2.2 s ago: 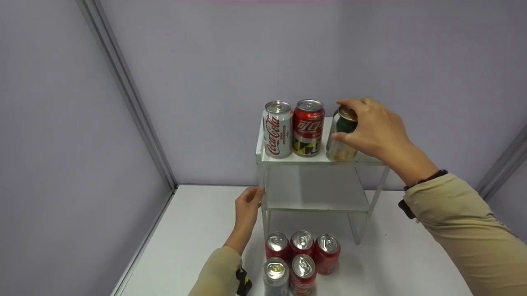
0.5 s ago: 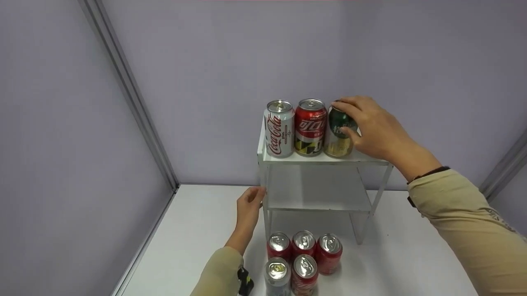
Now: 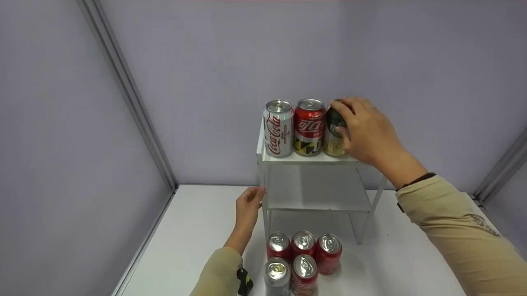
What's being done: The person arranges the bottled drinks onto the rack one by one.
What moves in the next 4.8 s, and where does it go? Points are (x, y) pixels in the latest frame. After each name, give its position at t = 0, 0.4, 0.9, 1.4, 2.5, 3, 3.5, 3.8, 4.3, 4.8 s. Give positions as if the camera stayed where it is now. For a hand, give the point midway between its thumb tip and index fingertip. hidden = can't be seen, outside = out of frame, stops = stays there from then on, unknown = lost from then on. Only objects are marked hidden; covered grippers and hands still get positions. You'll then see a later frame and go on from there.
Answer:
right hand: (333, 116) (332, 115) (340, 119) (346, 166) (339, 215) (327, 232) (320, 247) (320, 248) (318, 250) (317, 251)

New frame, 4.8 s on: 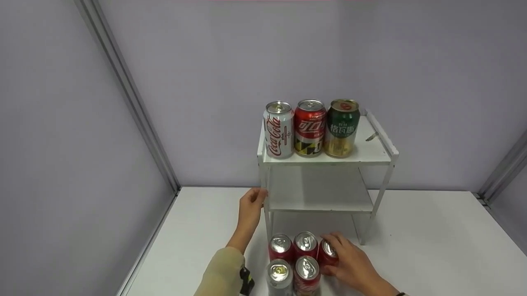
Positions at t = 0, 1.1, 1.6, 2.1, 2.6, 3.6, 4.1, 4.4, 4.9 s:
red cola can with yellow and black band: (329, 254) (347, 234) (375, 202) (388, 172) (383, 140) (372, 131) stops
right hand: (320, 253) (340, 228) (369, 192) (382, 159) (373, 124) (365, 113) stops

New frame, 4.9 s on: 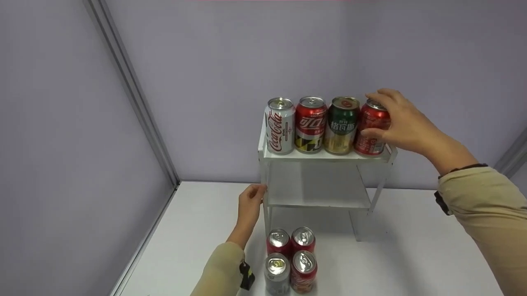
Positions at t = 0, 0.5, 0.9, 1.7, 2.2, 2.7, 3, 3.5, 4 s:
right hand: (363, 113) (368, 115) (366, 115) (376, 116) (372, 117) (372, 118) (376, 118) (374, 119) (371, 118)

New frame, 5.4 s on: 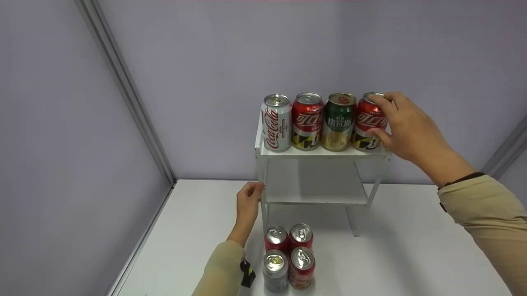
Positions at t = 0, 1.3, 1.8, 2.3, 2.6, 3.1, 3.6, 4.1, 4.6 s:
left hand: (261, 184) (262, 184) (262, 184) (262, 184) (261, 184) (261, 184) (260, 187) (262, 205) (298, 240)
right hand: (367, 115) (377, 121) (390, 150) (387, 175) (380, 185) (375, 183) stops

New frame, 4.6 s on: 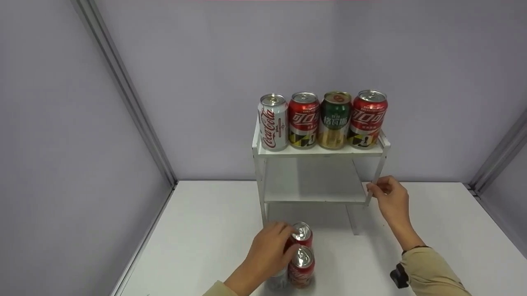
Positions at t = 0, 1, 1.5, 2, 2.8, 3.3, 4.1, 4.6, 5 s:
red cola can with orange picture: (301, 268) (304, 268) (304, 268) (308, 273) (298, 233) (291, 200) (286, 179) stops
left hand: (297, 238) (310, 264) (311, 268) (316, 277) (301, 227) (296, 196) (289, 174) (287, 170) (285, 174)

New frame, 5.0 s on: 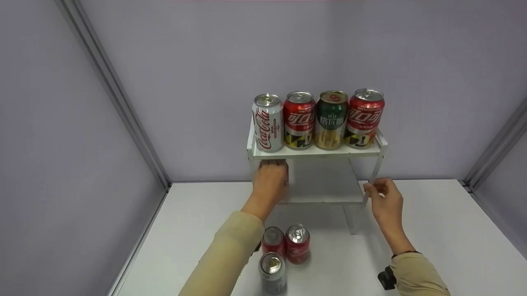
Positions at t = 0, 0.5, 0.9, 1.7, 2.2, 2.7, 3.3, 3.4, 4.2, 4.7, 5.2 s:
red cola can with orange picture: (282, 177) (275, 169) (275, 169) (274, 168) (274, 179) stops
left hand: (281, 175) (280, 170) (278, 172) (288, 173) (295, 209) (290, 248) (282, 272) (282, 273) (282, 273) (281, 277) (286, 281)

